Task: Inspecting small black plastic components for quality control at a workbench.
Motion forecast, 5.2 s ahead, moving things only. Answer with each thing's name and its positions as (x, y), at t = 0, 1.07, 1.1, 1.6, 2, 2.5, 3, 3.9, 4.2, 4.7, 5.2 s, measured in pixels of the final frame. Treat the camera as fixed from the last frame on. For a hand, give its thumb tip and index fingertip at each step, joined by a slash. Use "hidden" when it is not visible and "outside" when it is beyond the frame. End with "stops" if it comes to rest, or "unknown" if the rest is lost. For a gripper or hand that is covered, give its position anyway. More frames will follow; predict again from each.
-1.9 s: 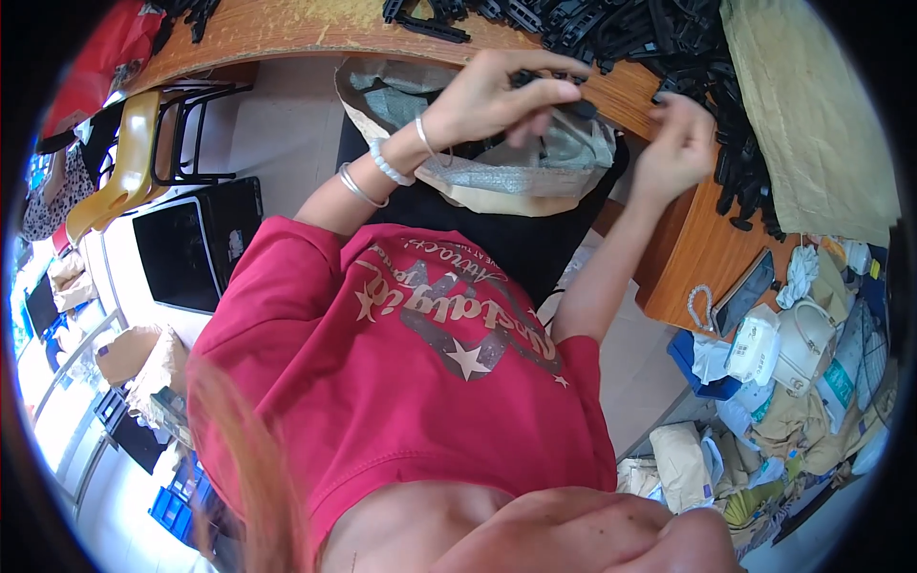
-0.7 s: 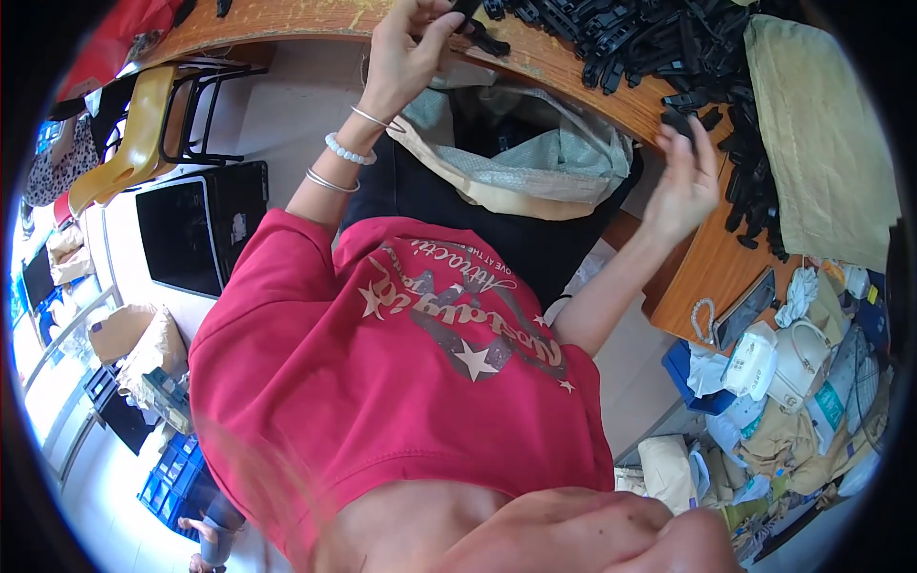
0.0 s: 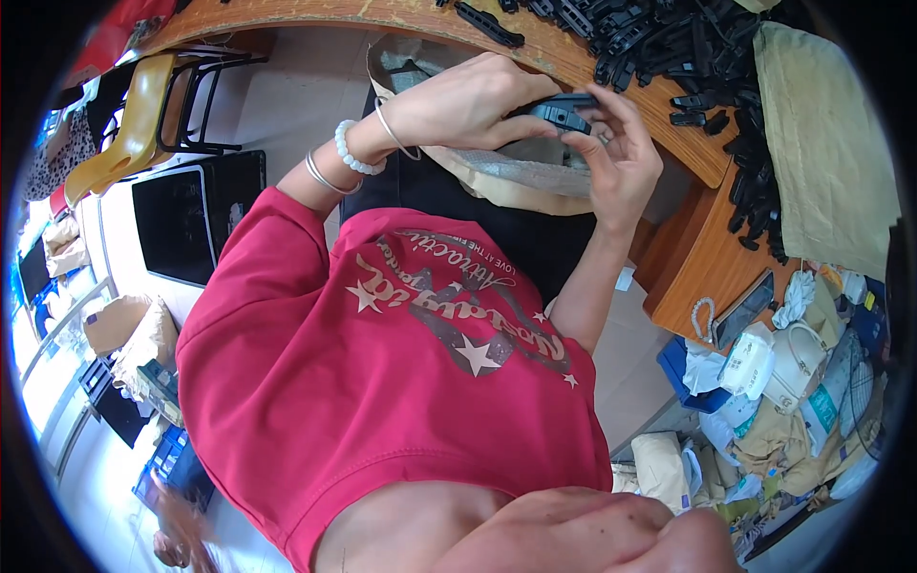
long black plastic part: (489, 24) (505, 51) (518, 59) (597, 94) (605, 119) (519, 95) hidden hidden hidden hidden hidden
small black plastic part: (688, 119) (652, 112) (650, 109) (593, 118) (593, 134) hidden hidden hidden hidden hidden hidden
small black plastic part: (716, 123) (716, 123) (716, 123) (716, 123) (716, 123) (718, 125) (724, 132) (581, 91) (577, 104) (585, 107) (570, 118)
long black plastic part: hidden hidden hidden hidden hidden hidden outside (567, 75) (589, 89) (578, 92) (552, 111)
left hand: (554, 140)/(555, 102) (504, 42)/(499, 45) (517, 49)/(514, 55) (588, 112)/(593, 96) (573, 140)/(602, 105) (525, 56)/(528, 80) outside (558, 43)/(567, 59) (570, 66)/(584, 77) (571, 114)/(580, 94) (554, 135)/(565, 102)
right hand: (565, 123)/(590, 92) (639, 113)/(661, 96) (636, 114)/(656, 97) (602, 130)/(616, 112) (598, 137)/(628, 112) (712, 125)/(721, 120) (717, 130)/(734, 129) (589, 110)/(598, 85) (591, 119)/(598, 97) (590, 127)/(603, 104) (593, 125)/(602, 107)

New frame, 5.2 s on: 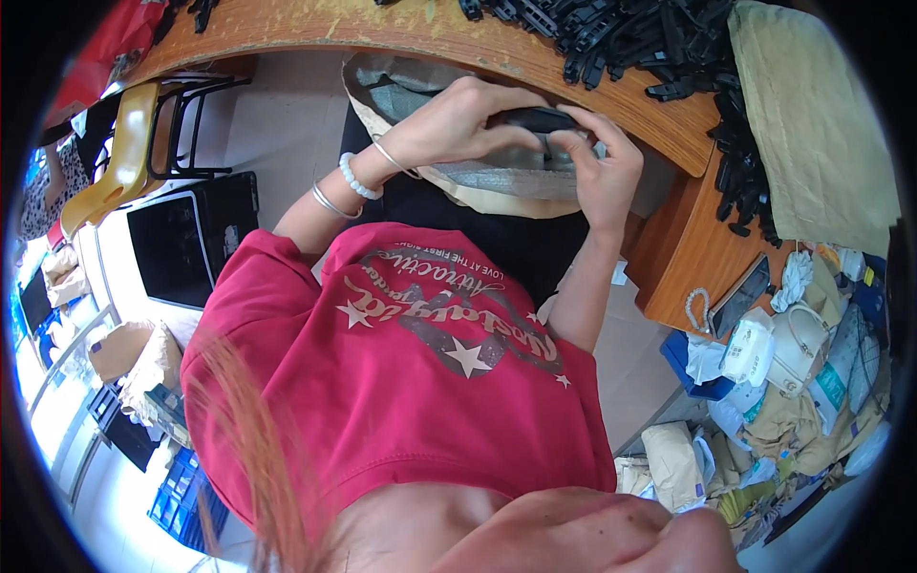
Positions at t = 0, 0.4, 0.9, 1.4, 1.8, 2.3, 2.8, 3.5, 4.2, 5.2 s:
small black plastic part: hidden (666, 86) (671, 121) (649, 149) (613, 140) (609, 133) hidden hidden hidden hidden
long black plastic part: hidden hidden (717, 58) (606, 113) (615, 125) (593, 120) hidden hidden hidden hidden
small black plastic part: hidden hidden hidden (672, 97) (672, 97) (672, 97) (670, 115) (643, 96) (617, 131) hidden
left hand: (531, 139)/(540, 105) (639, 80)/(650, 66) (698, 69)/(693, 46) (608, 106)/(614, 103) (604, 156)/(616, 124) (609, 145)/(620, 114) (660, 64)/(650, 49) (645, 63)/(639, 56) (613, 78)/(623, 82) (606, 90)/(635, 82)
right hand: (570, 126)/(578, 107) (652, 89)/(687, 89) (660, 121)/(683, 126) (661, 145)/(667, 129) (626, 149)/(642, 137) (618, 141)/(635, 124) (656, 99)/(671, 100) (645, 96)/(653, 89) (630, 134)/(642, 117) (654, 80)/(670, 74)

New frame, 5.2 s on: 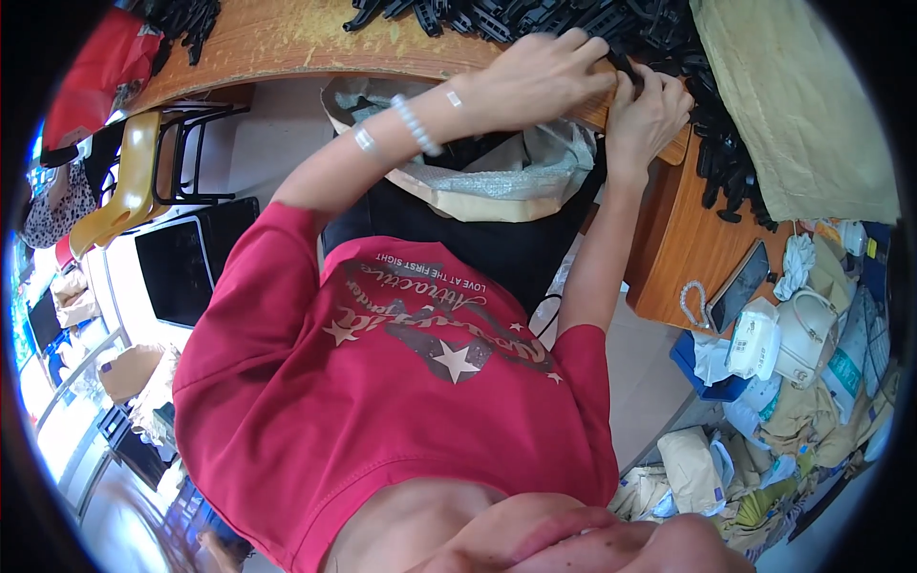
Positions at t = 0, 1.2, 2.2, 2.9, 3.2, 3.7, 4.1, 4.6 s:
small black plastic part: (626, 72) (609, 91) hidden hidden hidden hidden hidden hidden
small black plastic part: hidden hidden (635, 81) (609, 99) (597, 105) (552, 113) hidden hidden
long black plastic part: hidden hidden hidden (608, 81) (597, 86) (540, 104) hidden hidden
left hand: (572, 88)/(599, 75) (605, 111)/(604, 81) outside (602, 72)/(595, 83) (580, 101)/(580, 88) (537, 132)/(551, 97) (587, 72)/(580, 55) (612, 25)/(599, 14)
right hand: (623, 73)/(638, 65) (625, 108)/(642, 90) (634, 84)/(646, 76) (603, 115)/(615, 85) (592, 120)/(600, 93) (561, 124)/(574, 103) (634, 80)/(653, 80) (632, 87)/(646, 81)

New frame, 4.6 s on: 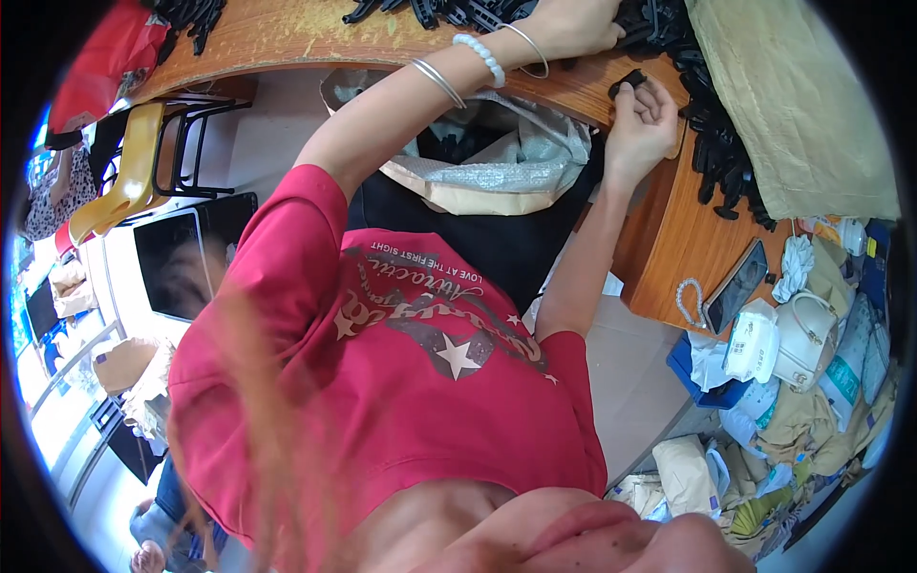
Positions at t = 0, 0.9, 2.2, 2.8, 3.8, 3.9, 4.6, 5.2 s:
small black plastic part: (628, 83) (595, 99) hidden hidden hidden hidden hidden hidden
small black plastic part: hidden hidden (669, 91) (616, 106) hidden hidden hidden hidden
long black plastic part: hidden hidden hidden hidden (542, 86) (543, 88) (555, 114) hidden
small black plastic part: hidden hidden hidden hidden (621, 48) (621, 48) (621, 48) (632, 72)
left hand: (606, 23)/(594, 12) (598, 82)/(604, 77) (597, 42)/(588, 42) (619, 71)/(607, 82) (540, 86)/(543, 97) (539, 86)/(542, 96) (527, 135)/(546, 102) (646, 33)/(641, 25)
right hand: (626, 83)/(640, 77) (603, 111)/(615, 89) (653, 86)/(664, 88) (631, 113)/(631, 95) (558, 125)/(566, 106) (555, 126)/(564, 107) (551, 130)/(578, 106) (622, 77)/(635, 74)

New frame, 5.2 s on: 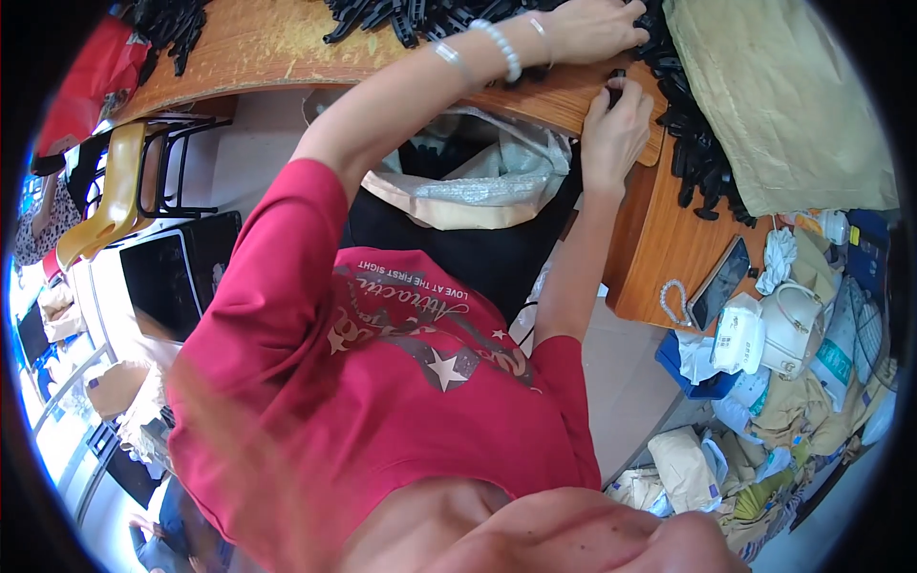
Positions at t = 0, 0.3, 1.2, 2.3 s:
small black plastic part: (615, 86) (624, 111) (609, 127) hidden
left hand: (628, 45)/(623, 37) (629, 30)/(626, 25) (586, 128)/(608, 100) (721, 81)/(710, 96)
right hand: (604, 89)/(617, 86) (627, 123)/(638, 103) (607, 131)/(626, 110) (647, 95)/(684, 98)

